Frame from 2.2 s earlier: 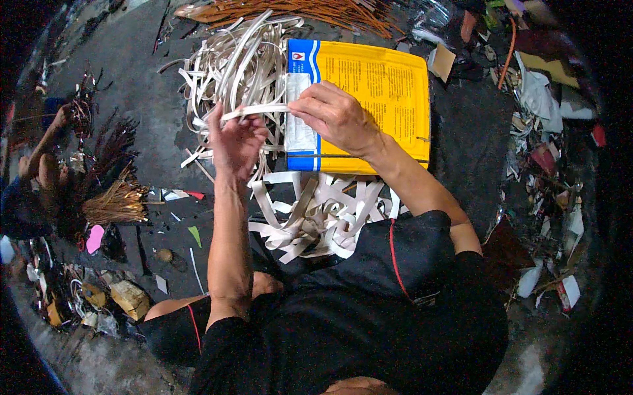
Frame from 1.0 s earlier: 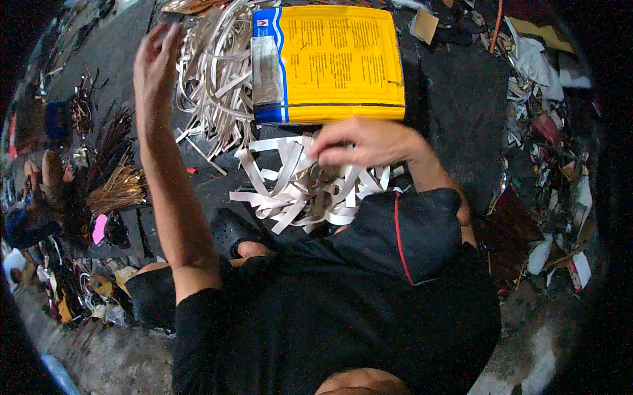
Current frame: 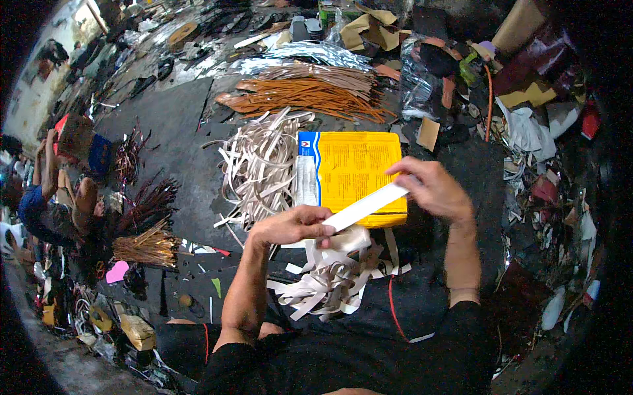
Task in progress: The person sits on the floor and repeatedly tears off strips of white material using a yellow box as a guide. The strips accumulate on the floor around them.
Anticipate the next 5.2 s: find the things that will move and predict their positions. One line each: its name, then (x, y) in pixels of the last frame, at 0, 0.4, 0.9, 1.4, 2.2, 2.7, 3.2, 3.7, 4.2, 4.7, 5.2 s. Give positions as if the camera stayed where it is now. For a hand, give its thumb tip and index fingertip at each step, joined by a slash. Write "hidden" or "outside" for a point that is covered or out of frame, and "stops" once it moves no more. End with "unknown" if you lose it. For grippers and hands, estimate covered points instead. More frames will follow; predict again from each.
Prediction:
white strip: (358, 209) (378, 197) (334, 192) (360, 197) (385, 194) (389, 192) (386, 192) (384, 191) (377, 193) (372, 193) (336, 191)
left hand: (333, 233)/(336, 236) (310, 207)/(308, 212) (300, 186)/(306, 182) (337, 198)/(338, 190) (304, 180)/(303, 178) (297, 185)/(296, 185) (297, 181)/(297, 187) (300, 185)/(299, 185) (293, 183)/(298, 186) (273, 194)/(282, 191) (289, 186)/(291, 192)
right hand: (398, 182)/(395, 177) (455, 183)/(453, 184) (354, 201)/(348, 198) (373, 211)/(371, 208) (440, 186)/(445, 180) (314, 184)/(313, 179) (318, 191)/(311, 185) (310, 189)/(309, 182) stops

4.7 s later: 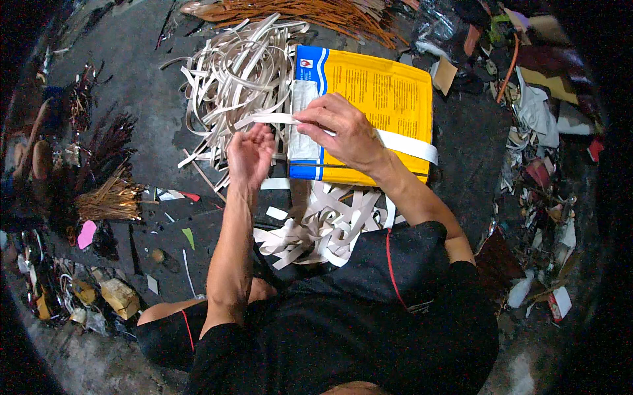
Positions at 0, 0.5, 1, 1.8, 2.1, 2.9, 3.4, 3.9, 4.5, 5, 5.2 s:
white strip: (386, 140) (338, 130) (293, 118) (278, 117) (260, 117) (245, 115) (248, 113) (244, 119) (238, 122) (245, 81) (254, 98)
left hand: (249, 127)/(261, 122) (271, 117)/(273, 126) (238, 115)/(248, 120) (285, 116)/(289, 125) (274, 117)/(277, 124) (276, 110)/(281, 120) (279, 115)/(281, 124) (269, 117)/(266, 128) (246, 117)/(248, 126) (226, 64)/(226, 64) (268, 95)/(274, 98)
right hand: (304, 130)/(301, 117) (306, 130)/(304, 119) (305, 127)/(305, 119) (303, 130)/(306, 120) (308, 132)/(306, 122) (299, 128)/(300, 120) (311, 134)/(312, 124) (310, 131)/(311, 124) (303, 129)/(297, 119) (312, 143)/(304, 118) (316, 143)/(309, 122)

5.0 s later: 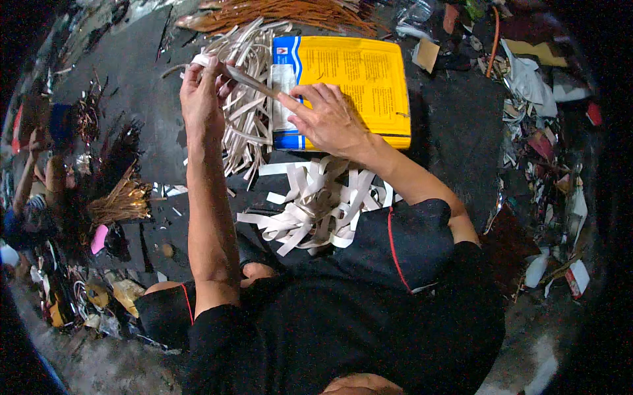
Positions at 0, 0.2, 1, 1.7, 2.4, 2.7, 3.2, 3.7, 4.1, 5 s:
white strip: (229, 71) (239, 85) (243, 111) (228, 73) hidden hidden hidden hidden hidden hidden
white strip: hidden hidden hidden hidden hidden hidden (380, 177) (471, 122) (410, 122) (381, 102)
left hand: (212, 59)/(213, 60) (251, 81)/(258, 85) (266, 101)/(273, 110) (218, 51)/(220, 48) (292, 78)/(296, 71) (343, 155)/(342, 153) (371, 197)/(377, 182) (370, 179)/(378, 149) (353, 151)/(358, 137) (271, 97)/(267, 100)
right hand: (294, 119)/(284, 96) (298, 118)/(289, 100) (287, 112)/(287, 107) (294, 135)/(292, 98) (340, 193)/(339, 181) (363, 202)/(357, 195) (399, 170)/(398, 166) (485, 147)/(484, 115) (461, 112)/(459, 112) (291, 95)/(286, 85)

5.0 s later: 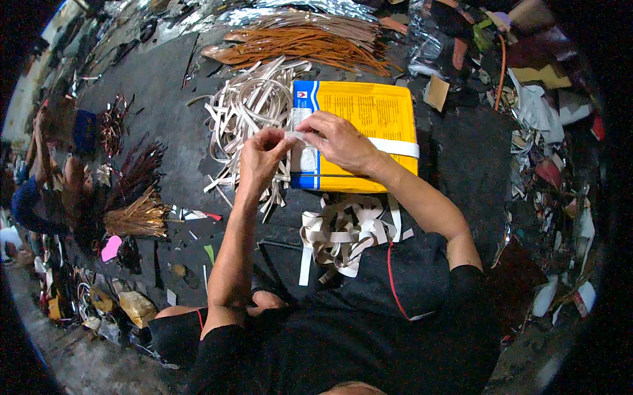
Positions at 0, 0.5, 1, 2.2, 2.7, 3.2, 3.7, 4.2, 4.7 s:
white strip: (391, 146) (389, 151) (383, 151) (378, 149) (373, 149) (368, 149) (310, 146) (290, 141) (279, 144)
left hand: (290, 138)/(287, 141) (290, 135)/(291, 140) (288, 140)/(290, 142) (264, 144)/(274, 144) (284, 140)/(288, 146) (263, 145)/(270, 149) (280, 142)/(284, 149) (256, 139)/(275, 144) (278, 143)/(282, 151)

